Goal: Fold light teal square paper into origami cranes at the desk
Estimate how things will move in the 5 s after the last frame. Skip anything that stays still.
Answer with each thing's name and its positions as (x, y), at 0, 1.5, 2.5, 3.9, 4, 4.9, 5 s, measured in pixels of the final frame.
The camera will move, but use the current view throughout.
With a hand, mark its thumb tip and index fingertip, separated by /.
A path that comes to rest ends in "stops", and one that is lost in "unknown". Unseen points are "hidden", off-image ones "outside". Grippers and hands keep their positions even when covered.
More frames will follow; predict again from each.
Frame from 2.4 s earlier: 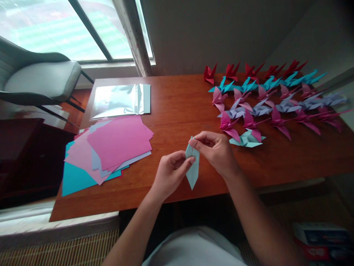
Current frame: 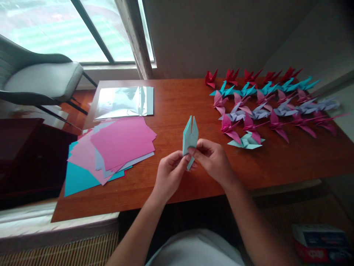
light teal folded origami paper: (190, 141) (191, 157) (197, 153) (187, 148) (186, 150) (191, 150) (191, 150)
left hand: (192, 156)/(194, 162) (193, 154)/(191, 161) (192, 158)/(186, 160) (192, 157)/(193, 153) (191, 156)/(192, 151) (193, 156)/(197, 153) (194, 156)/(198, 154)
right hand: (186, 152)/(193, 157) (194, 155)/(197, 165) (209, 148)/(211, 141) (193, 159)/(186, 159) (192, 162)/(183, 162) (200, 151)/(195, 153) (200, 151)/(196, 153)

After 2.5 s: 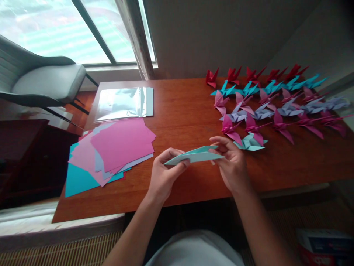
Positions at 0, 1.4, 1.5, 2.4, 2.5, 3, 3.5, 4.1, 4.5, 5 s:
light teal folded origami paper: (196, 155) (185, 151) (184, 152) (190, 152) stops
left hand: (191, 161)/(185, 163) (191, 159)/(192, 155) (189, 158)/(191, 154) (192, 158)/(196, 155) (193, 158)/(197, 156) (192, 158)/(196, 155) (193, 158)/(197, 155) (187, 157)/(191, 152) (190, 157)/(193, 153) (193, 159)/(198, 155)
right hand: (208, 151)/(210, 143) (191, 162)/(183, 162) (190, 165)/(181, 165) (199, 153)/(194, 155) (199, 153)/(194, 155) (197, 157)/(191, 157) (196, 157)/(191, 159) (196, 164)/(186, 164) (198, 159)/(195, 154) (197, 155)/(195, 155)

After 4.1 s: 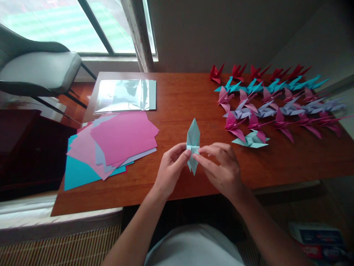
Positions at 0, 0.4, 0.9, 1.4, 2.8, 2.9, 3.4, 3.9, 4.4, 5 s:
light teal folded origami paper: (193, 146) (193, 146) (195, 147) (196, 147) (197, 148) (197, 149) (202, 142) stops
left hand: (193, 151)/(196, 146) (197, 151)/(198, 148) (200, 153)/(203, 149) (200, 154)/(204, 150) (200, 152)/(201, 155) (200, 152)/(201, 154) (205, 158)/(206, 158) (208, 163)/(207, 160) stops
right hand: (201, 158)/(192, 158) (204, 154)/(201, 149) (202, 149)/(200, 150) (203, 149)/(202, 149) (200, 150)/(199, 154) (200, 151)/(199, 154) (206, 144)/(204, 148) (208, 142)/(205, 146) (206, 143)/(203, 146) (205, 146)/(204, 150)

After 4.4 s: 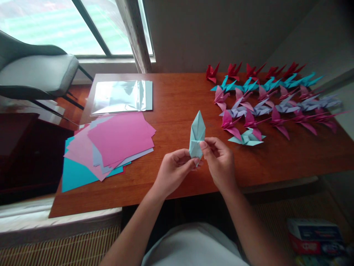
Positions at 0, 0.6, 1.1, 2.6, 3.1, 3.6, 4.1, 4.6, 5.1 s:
light teal folded origami paper: (197, 138) (198, 140) (195, 151) (203, 152) (200, 149) (198, 157) (195, 163) (194, 157) (189, 155)
left hand: (204, 162)/(200, 162) (205, 163)/(202, 162) (196, 155)/(193, 157) (199, 163)/(206, 168) (202, 162)/(205, 160) (199, 159)/(203, 161) (196, 157)/(199, 157) (198, 156)/(200, 156) (185, 150)/(194, 148)
right hand: (201, 142)/(199, 146) (200, 145)/(199, 150) (197, 155)/(199, 163) (199, 160)/(202, 157) (196, 154)/(200, 155) (194, 154)/(185, 150) (194, 157)/(180, 152) (203, 157)/(200, 155) (199, 162)/(190, 164)

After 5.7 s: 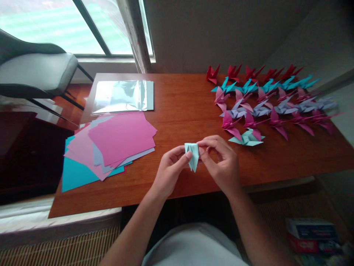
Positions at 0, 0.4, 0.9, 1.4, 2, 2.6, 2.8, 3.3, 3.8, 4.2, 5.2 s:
light teal folded origami paper: (192, 155) (194, 154) (194, 152) (196, 155) (196, 157) (195, 156) (195, 157) (198, 159) (195, 163) (197, 160) (202, 160)
left hand: (195, 153)/(200, 149) (189, 149)/(199, 147) (198, 154)/(202, 151) (199, 155)/(202, 153) (189, 150)/(200, 151) (199, 155)/(201, 154) (199, 155)/(202, 156) (197, 153)/(198, 150) (197, 156)/(193, 157) (197, 153)/(196, 154) (203, 160)/(199, 167)
right hand: (200, 149)/(196, 148) (201, 145)/(197, 145) (199, 146)/(199, 146) (200, 146)/(200, 148) (203, 150)/(198, 151) (198, 150)/(195, 148) (198, 149)/(196, 149) (199, 150)/(198, 151) (196, 154)/(196, 157) (199, 152)/(198, 154) (201, 156)/(200, 150)

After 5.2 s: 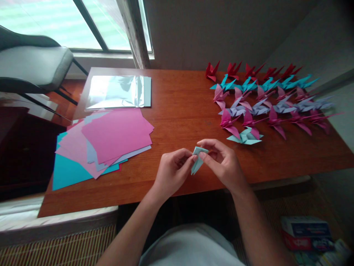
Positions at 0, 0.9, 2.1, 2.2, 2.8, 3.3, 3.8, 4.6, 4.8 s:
light teal folded origami paper: (199, 159) (186, 144) (187, 140) (188, 140) (191, 141) (191, 143) (193, 146) (197, 151) (196, 151)
left hand: (200, 158)/(196, 166) (192, 152)/(190, 151) (193, 152)/(191, 147) (193, 152)/(192, 147) (194, 152)/(193, 150) (190, 150)/(183, 143) (194, 152)/(191, 154) (198, 158)/(194, 160) (199, 160)/(200, 158)
right hand: (198, 154)/(198, 148) (193, 151)/(195, 146) (195, 150)/(192, 149) (194, 151)/(193, 149) (197, 150)/(196, 149) (198, 151)/(197, 150) (198, 153)/(199, 153) (198, 153)/(202, 155) (199, 154)/(202, 156)

